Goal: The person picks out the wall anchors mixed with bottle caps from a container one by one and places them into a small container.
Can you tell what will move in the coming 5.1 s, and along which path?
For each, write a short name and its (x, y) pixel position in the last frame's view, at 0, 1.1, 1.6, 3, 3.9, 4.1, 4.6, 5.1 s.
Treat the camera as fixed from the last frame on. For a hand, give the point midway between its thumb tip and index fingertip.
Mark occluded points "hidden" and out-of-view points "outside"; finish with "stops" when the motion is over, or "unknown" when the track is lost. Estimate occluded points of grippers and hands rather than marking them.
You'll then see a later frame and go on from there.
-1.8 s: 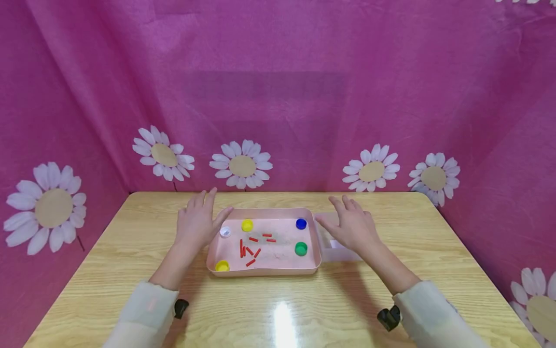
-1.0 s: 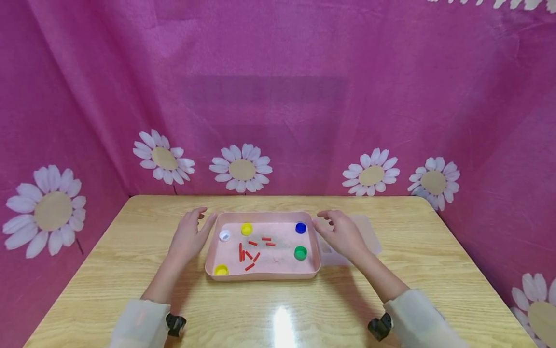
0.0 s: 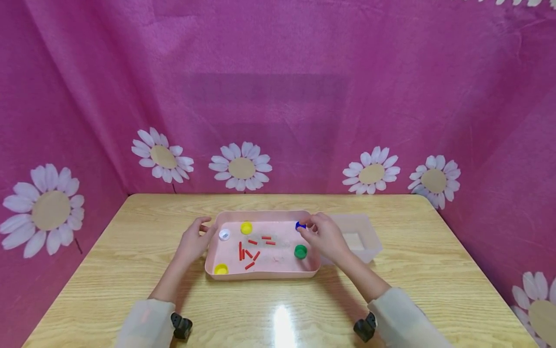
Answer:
red wall anchor: (270, 244) (270, 244) (270, 244) (271, 239) (286, 226) (290, 223) (305, 220) (322, 221)
right hand: (302, 226) (277, 235) (276, 238) (274, 237) (289, 226) (293, 224) (309, 220) (325, 221)

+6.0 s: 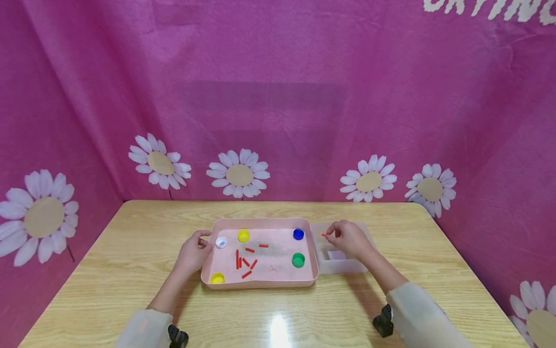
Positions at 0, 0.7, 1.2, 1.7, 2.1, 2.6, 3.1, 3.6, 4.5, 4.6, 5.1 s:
right hand: (328, 235) (327, 236) (331, 236) (334, 234) (331, 229) (321, 225) (308, 223) (290, 228) (270, 239) (269, 239) (266, 245)

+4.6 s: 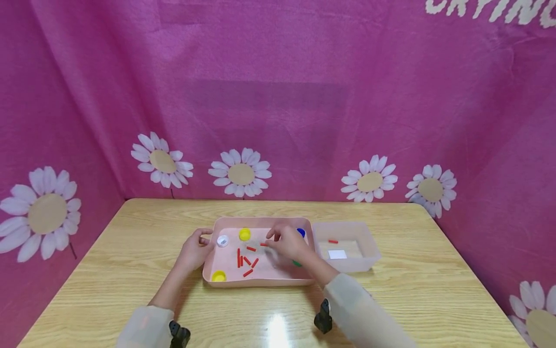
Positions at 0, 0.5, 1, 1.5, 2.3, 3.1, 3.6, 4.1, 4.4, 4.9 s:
red wall anchor: (264, 245) (264, 244) (265, 244) (267, 243) (270, 241) (281, 237) (286, 235) (296, 229) (303, 229) (314, 230)
right hand: (270, 238) (267, 244) (267, 243) (269, 243) (272, 241) (282, 237) (288, 234) (298, 231) (304, 229) (314, 229)

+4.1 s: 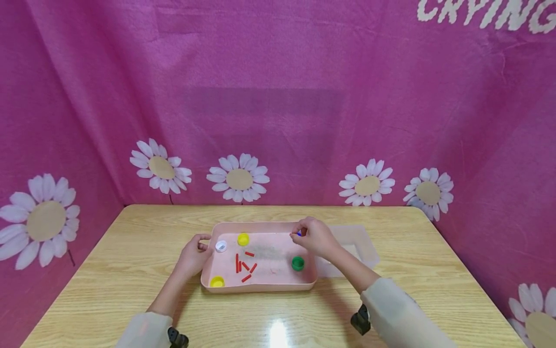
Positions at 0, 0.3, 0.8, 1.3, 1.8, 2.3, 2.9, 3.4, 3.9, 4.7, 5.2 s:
red wall anchor: (295, 233) (301, 232) (312, 234) (321, 236) (333, 238) (336, 240) (332, 242) (333, 248) (328, 252) stops
right hand: (296, 234) (302, 232) (312, 233) (323, 235) (334, 237) (336, 238) (333, 240) (334, 241) (334, 239) (326, 232) (314, 231)

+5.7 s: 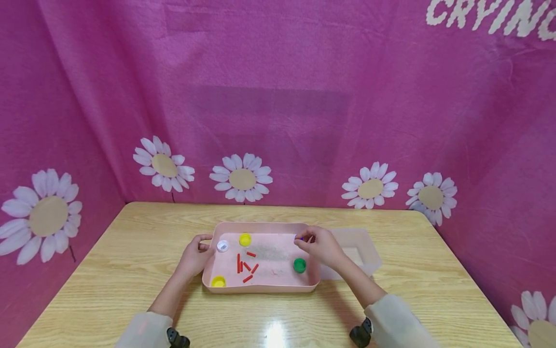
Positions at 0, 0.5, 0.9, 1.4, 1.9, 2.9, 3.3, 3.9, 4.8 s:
red wall anchor: (255, 269) (255, 269) (255, 269) (255, 269) (255, 268) (255, 268) (256, 266) (265, 255) (286, 245)
right hand: (299, 239) (281, 247) (269, 255) (264, 260) (262, 262) (260, 266) (261, 263) (271, 254) (291, 245)

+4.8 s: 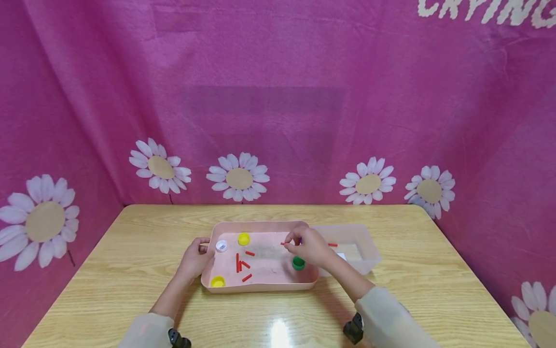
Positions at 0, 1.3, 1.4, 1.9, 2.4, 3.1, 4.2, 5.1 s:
red wall anchor: (284, 244) (307, 236) (309, 236) (319, 236) (331, 240) (337, 242) (340, 245) (346, 259)
right hand: (289, 243) (309, 235) (312, 235) (322, 237) (333, 239) (340, 241) (339, 242) (334, 236)

